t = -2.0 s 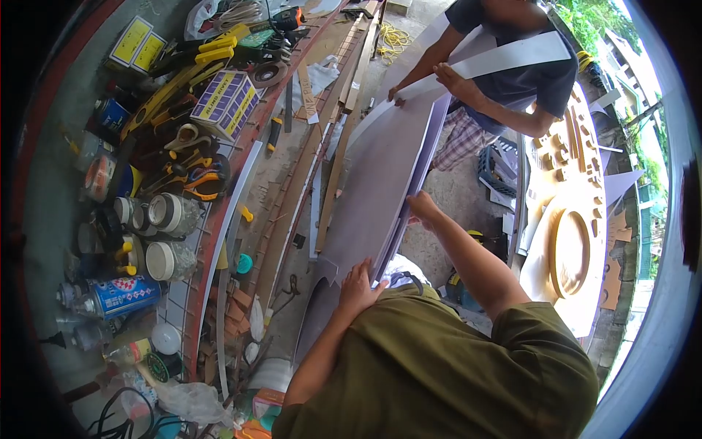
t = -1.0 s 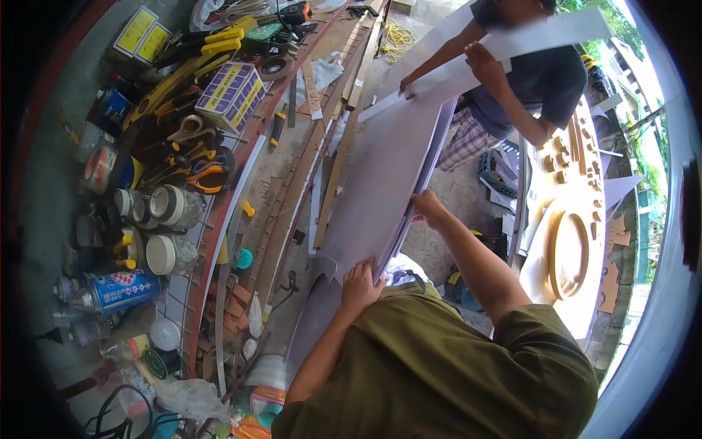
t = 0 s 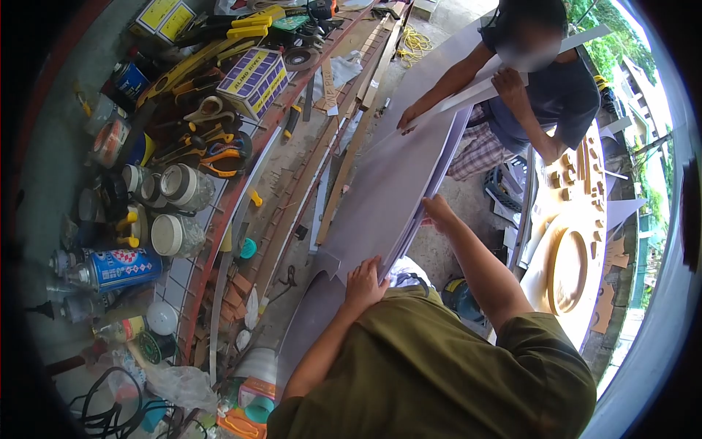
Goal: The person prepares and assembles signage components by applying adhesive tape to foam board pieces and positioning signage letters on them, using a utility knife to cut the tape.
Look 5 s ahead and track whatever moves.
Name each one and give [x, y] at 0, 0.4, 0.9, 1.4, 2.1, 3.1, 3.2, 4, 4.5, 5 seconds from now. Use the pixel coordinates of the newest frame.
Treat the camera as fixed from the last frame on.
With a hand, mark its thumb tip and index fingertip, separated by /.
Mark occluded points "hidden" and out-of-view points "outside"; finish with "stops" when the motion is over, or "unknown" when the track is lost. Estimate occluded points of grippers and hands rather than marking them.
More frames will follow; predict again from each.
stack of large grey-white foam boards: [386, 189] [386, 192] [384, 194] [384, 193] [385, 191] [426, 169] [439, 150] [454, 83] stops
right hand: [422, 199]/[418, 200] [423, 200]/[419, 200] [421, 199]/[417, 200] [422, 197]/[420, 199] [421, 197]/[418, 200] [400, 195]/[397, 198] [400, 190]/[397, 201] [425, 179]/[419, 183] [464, 103]/[460, 107] [473, 113]/[468, 117]

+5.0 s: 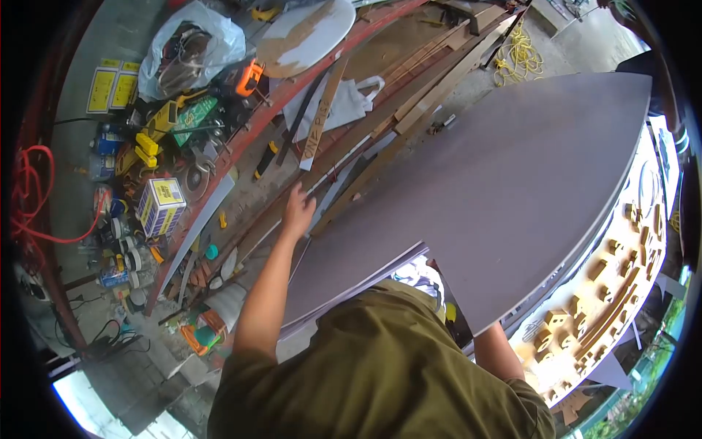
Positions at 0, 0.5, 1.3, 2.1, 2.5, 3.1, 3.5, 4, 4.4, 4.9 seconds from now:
brown strip marked ONE PISO: [322, 112] [322, 112] [322, 112] [315, 105] [302, 124] [290, 141] stops
left hand: [314, 200]/[299, 183] [301, 134]/[288, 124] [273, 134]/[260, 128] [299, 149]/[296, 142] [278, 181]/[269, 170] [298, 212]/[290, 196] [309, 237]/[303, 225] [316, 242]/[312, 233] [317, 241]/[314, 234] [323, 231]/[321, 224]
right hand: [436, 271]/[440, 262] [427, 259]/[437, 254] [389, 285]/[396, 263] [369, 265]/[373, 242] [364, 261]/[368, 238] [411, 271]/[425, 259] [416, 256]/[420, 263] [428, 258]/[426, 258] stops

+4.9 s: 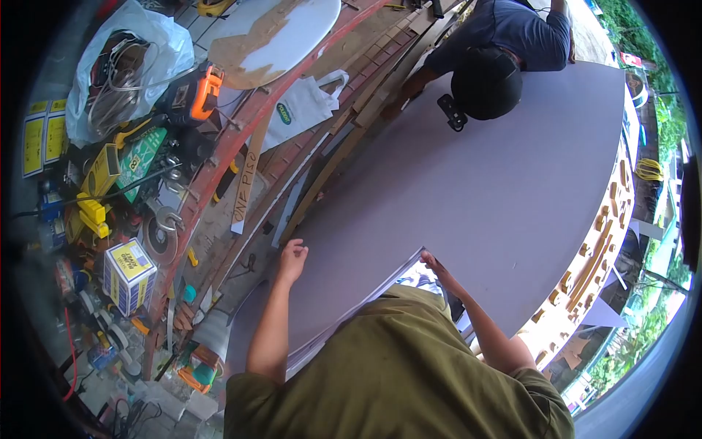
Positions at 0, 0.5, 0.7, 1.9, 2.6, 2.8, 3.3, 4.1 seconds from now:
stack of large grey-white foam boards: [452, 198] [457, 199] [458, 199] [456, 196] [414, 206] [416, 206] [425, 205] [427, 206]
left hand: [306, 249]/[301, 241] [313, 224]/[311, 218] [311, 228]/[309, 222] [310, 229]/[309, 225] [309, 242]/[306, 239] stops
right hand: [427, 255]/[424, 256] [423, 256]/[420, 258] [423, 257]/[421, 258] [436, 240]/[423, 251] [419, 248]/[417, 253] stops

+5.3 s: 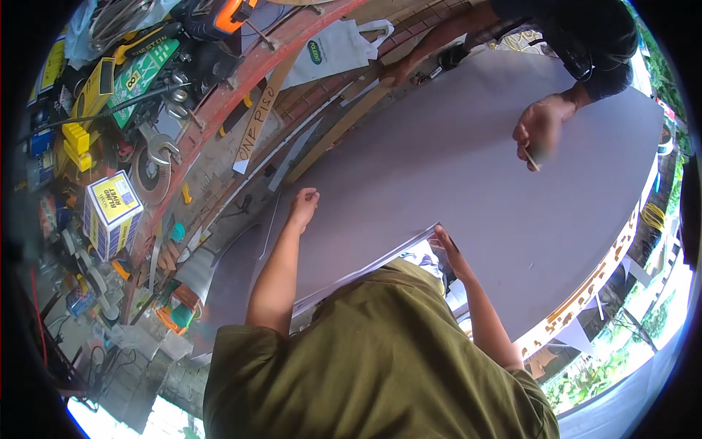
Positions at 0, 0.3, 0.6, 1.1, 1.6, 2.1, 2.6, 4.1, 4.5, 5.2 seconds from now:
stack of large grey-white foam boards: [448, 178] [449, 181] [461, 185] [444, 176] [452, 179] [455, 179] [457, 178] [451, 175] [441, 174] [422, 178]
small spool of wire: [536, 154] [536, 154] [536, 154] [539, 168] [357, 208] [337, 207] [333, 209] [327, 215] [321, 221] [315, 231]
left hand: [318, 194]/[315, 190] [320, 171]/[318, 167] [439, 156]/[420, 120] [542, 181]/[552, 155] [373, 209]/[364, 200] [349, 205]/[342, 199] [348, 207]/[342, 202] [341, 210]/[336, 208] [334, 217]/[328, 214] [324, 229]/[317, 226]

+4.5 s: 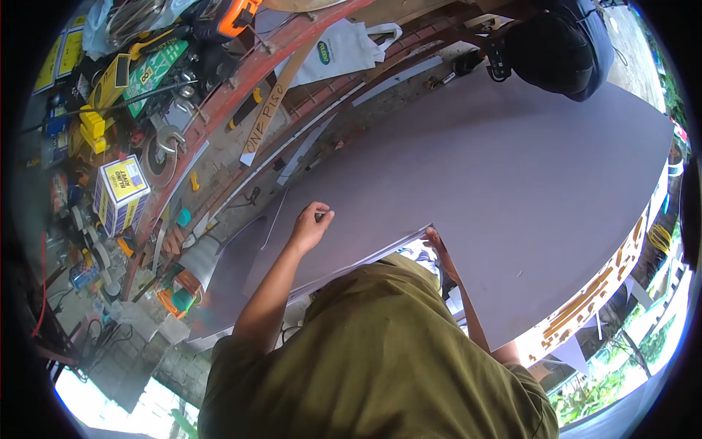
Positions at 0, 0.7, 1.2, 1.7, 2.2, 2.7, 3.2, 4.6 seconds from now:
stack of large grey-white foam boards: [439, 178] [420, 180] [418, 182] [412, 183] [396, 181] [401, 174] [441, 171] [397, 209]
left hand: [332, 213]/[327, 210] [323, 224]/[317, 221] [323, 223]/[315, 215] [321, 202]/[302, 185] [321, 192]/[303, 177] [322, 188]/[305, 176] [322, 186]/[305, 175] [319, 225]/[304, 205]

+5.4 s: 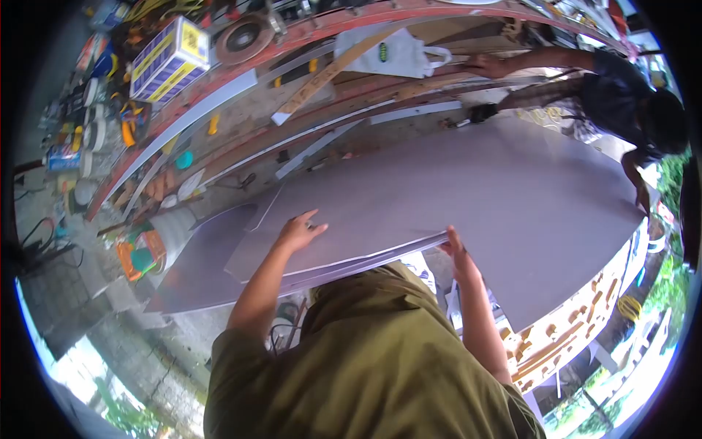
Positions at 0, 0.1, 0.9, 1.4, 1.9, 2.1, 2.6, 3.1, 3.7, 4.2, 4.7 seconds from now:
stack of large grey-white foam boards: [439, 198] [444, 198] [448, 212] [453, 217] [429, 220] [424, 223] [416, 225] [410, 229] stops
left hand: [326, 230]/[314, 210] [333, 248]/[321, 220] [323, 296]/[333, 271] [326, 299]/[334, 272] [325, 296]/[333, 272] [324, 296]/[333, 272] [324, 299]/[333, 273] [320, 296]/[332, 273] stops
right hand: [448, 228]/[440, 235] [450, 228]/[442, 233] [453, 241]/[441, 246] stops

